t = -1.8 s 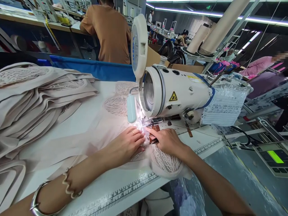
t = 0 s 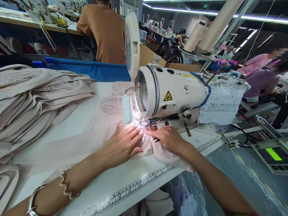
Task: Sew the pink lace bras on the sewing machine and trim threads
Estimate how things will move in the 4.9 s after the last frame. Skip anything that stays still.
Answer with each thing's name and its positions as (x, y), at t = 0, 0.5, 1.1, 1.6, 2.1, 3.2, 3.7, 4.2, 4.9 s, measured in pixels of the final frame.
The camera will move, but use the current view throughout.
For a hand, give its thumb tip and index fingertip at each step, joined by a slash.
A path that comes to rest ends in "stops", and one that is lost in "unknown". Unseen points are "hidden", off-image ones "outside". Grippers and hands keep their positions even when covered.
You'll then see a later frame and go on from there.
pink lace bra: (145, 142) (144, 138) (144, 135) (141, 133) (143, 134) stops
pink lace bra: (113, 103) (113, 103) (113, 103) (87, 97) (54, 90) hidden outside hidden hidden
black thread snips: (156, 140) (154, 136) (154, 134) (161, 145) (109, 147) hidden outside outside outside
left hand: (143, 147)/(143, 137) (142, 144)/(143, 135) (140, 140)/(141, 132) unknown
right hand: (161, 135)/(146, 133) (158, 132)/(146, 128) (156, 131)/(143, 130) (163, 139)/(157, 138) (109, 134)/(105, 157) (111, 155)/(101, 179) outside outside outside

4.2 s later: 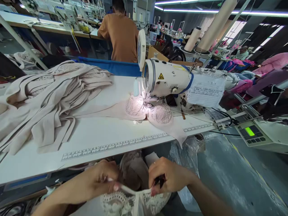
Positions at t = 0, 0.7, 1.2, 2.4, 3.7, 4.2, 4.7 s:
pink lace bra: (135, 201) (126, 210) (164, 199) (138, 180) (134, 183) (140, 179) (146, 178)
black thread snips: (159, 179) (173, 177) (186, 174) (175, 169) (157, 171) (169, 164) (168, 162)
left hand: (122, 187)/(105, 196) (117, 167)/(105, 186) (138, 180)/(140, 174) (122, 168)/(121, 167) (148, 175)/(145, 187) (145, 170)/(141, 182) (145, 173)/(142, 187)
right hand: (150, 197)/(154, 194) (155, 161)/(154, 172) (171, 181)/(176, 188) (165, 173)/(164, 175) (145, 175)/(149, 174) (157, 167)/(157, 169) (155, 162)/(161, 161)

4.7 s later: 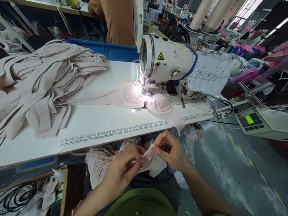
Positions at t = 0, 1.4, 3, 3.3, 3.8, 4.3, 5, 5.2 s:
pink lace bra: (143, 161) (138, 161) (123, 162) (128, 157) (135, 129) stops
black thread snips: (165, 146) (150, 149) (154, 150) (151, 150) (157, 122) (162, 96) (155, 104) (155, 105)
left hand: (142, 157)/(139, 168) (150, 152)/(148, 163) unknown
right hand: (153, 147)/(158, 146) (148, 150)/(149, 147) (148, 153)/(153, 156) (154, 149)/(153, 151) unknown

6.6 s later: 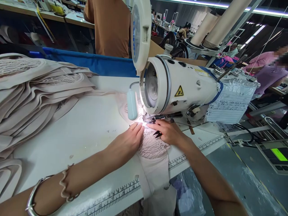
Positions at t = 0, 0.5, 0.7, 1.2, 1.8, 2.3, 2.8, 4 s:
pink lace bra: (143, 129) (138, 132) (141, 131) (141, 133) (138, 132) (138, 130) (138, 129) (135, 124)
black thread snips: (158, 134) (156, 135) (156, 136) (159, 136) (159, 138) (160, 138) stops
left hand: (137, 137)/(146, 128) (132, 125)/(140, 126) (140, 132)/(146, 132) (143, 137)/(145, 140) (140, 130)/(139, 134) (138, 130)/(142, 132) (138, 134)/(143, 133) (135, 133)/(147, 132)
right hand: (162, 131)/(146, 126) (160, 131)/(147, 126) (160, 132)/(147, 126) (158, 129)/(152, 134) (155, 130)/(148, 132) (152, 131)/(147, 132) (153, 130)/(148, 134) (155, 130)/(151, 135)

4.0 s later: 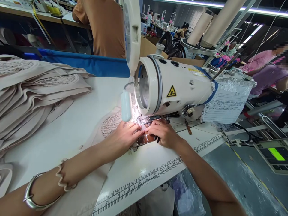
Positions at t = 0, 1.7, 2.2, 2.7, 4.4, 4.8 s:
pink lace bra: (131, 125) (110, 108) stops
pink lace bra: (13, 67) hidden hidden hidden (120, 182) (121, 193)
black thread snips: (158, 140) (157, 150) (157, 152) outside (129, 170) (138, 175)
right hand: (151, 131)/(147, 136) (159, 147)/(153, 148) (160, 148)/(153, 150) unknown

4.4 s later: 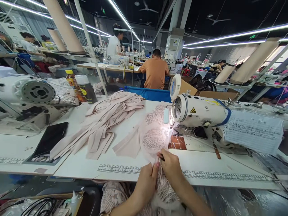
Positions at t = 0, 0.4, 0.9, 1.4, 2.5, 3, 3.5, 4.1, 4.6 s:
pink lace bra: (157, 157) (158, 161) (150, 164) (157, 166) (176, 156) (175, 160) (176, 161) stops
black thread snips: (161, 157) (168, 158) (149, 165) (164, 163) (178, 139) (176, 141) (173, 143) (173, 145) (175, 142)
left hand: (160, 159)/(156, 173) (151, 141)/(155, 151) (148, 137)/(142, 152) (151, 138)/(146, 137) (173, 148)/(177, 145) (172, 144)/(173, 139) (173, 148)/(172, 143) (172, 147)/(172, 137) (172, 148)/(172, 138)
right hand: (160, 156)/(158, 160) (159, 157)/(166, 164) (146, 166)/(152, 170) (157, 165)/(166, 172) (176, 138)/(176, 141) (176, 141)/(175, 140) (175, 139)/(172, 139) (176, 142)/(171, 136) (176, 141)/(174, 140)

